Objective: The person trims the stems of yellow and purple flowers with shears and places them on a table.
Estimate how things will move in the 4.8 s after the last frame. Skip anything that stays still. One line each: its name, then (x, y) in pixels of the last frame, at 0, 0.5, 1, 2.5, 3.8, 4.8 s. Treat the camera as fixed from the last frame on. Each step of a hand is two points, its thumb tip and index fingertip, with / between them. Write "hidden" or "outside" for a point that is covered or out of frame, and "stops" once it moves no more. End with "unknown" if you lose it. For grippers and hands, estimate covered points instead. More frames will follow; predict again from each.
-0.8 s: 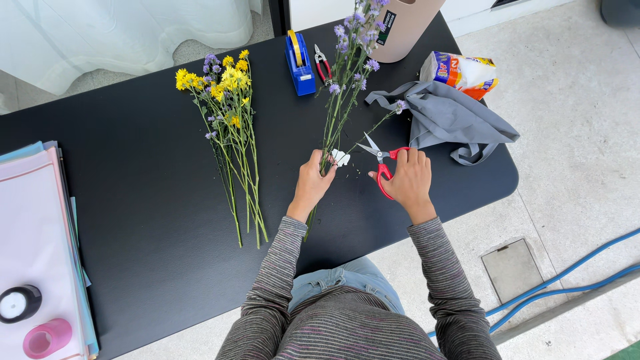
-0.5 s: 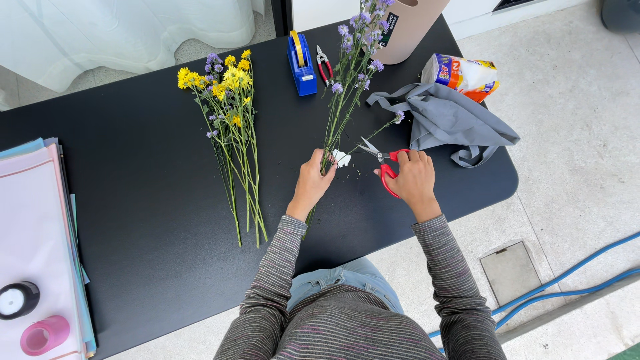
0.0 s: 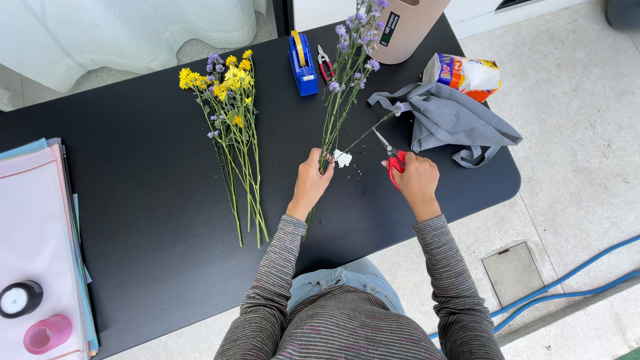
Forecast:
red-handled scissors: (393, 158) (373, 170) (384, 163) (394, 131) (368, 163) (373, 163)
bunch of purple flowers: (338, 105) (324, 111) (337, 106) (357, 87) (353, 89) (352, 90)
left hand: (333, 166)/(328, 158) (330, 163)/(325, 156) (335, 168)/(330, 160) (349, 140)/(354, 143) (340, 136)/(335, 153) (341, 137)/(335, 154)
right hand: (392, 167)/(407, 163) (369, 178)/(385, 174) (389, 176)/(397, 161) (371, 134)/(378, 125) (389, 142)/(357, 179) (374, 150)/(362, 178)

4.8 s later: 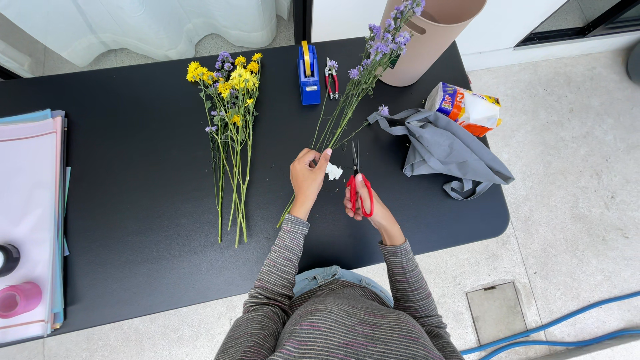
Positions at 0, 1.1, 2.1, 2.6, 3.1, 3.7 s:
red-handled scissors: (358, 182) (344, 215) (307, 180) (248, 217) (237, 199) (285, 201)
bunch of purple flowers: (347, 108) (313, 136) (286, 149) (225, 152) (204, 137) (212, 144)
left hand: (330, 151)/(322, 167) (304, 182)/(312, 173) (267, 187)/(277, 191) (222, 193)/(231, 190) (210, 174)/(212, 169) (219, 184)/(218, 182)
right hand: (360, 169)/(346, 195) (338, 216)/(352, 221) (285, 181)/(297, 176) (229, 225)/(239, 217) (220, 205)/(232, 205) (277, 211)/(293, 210)

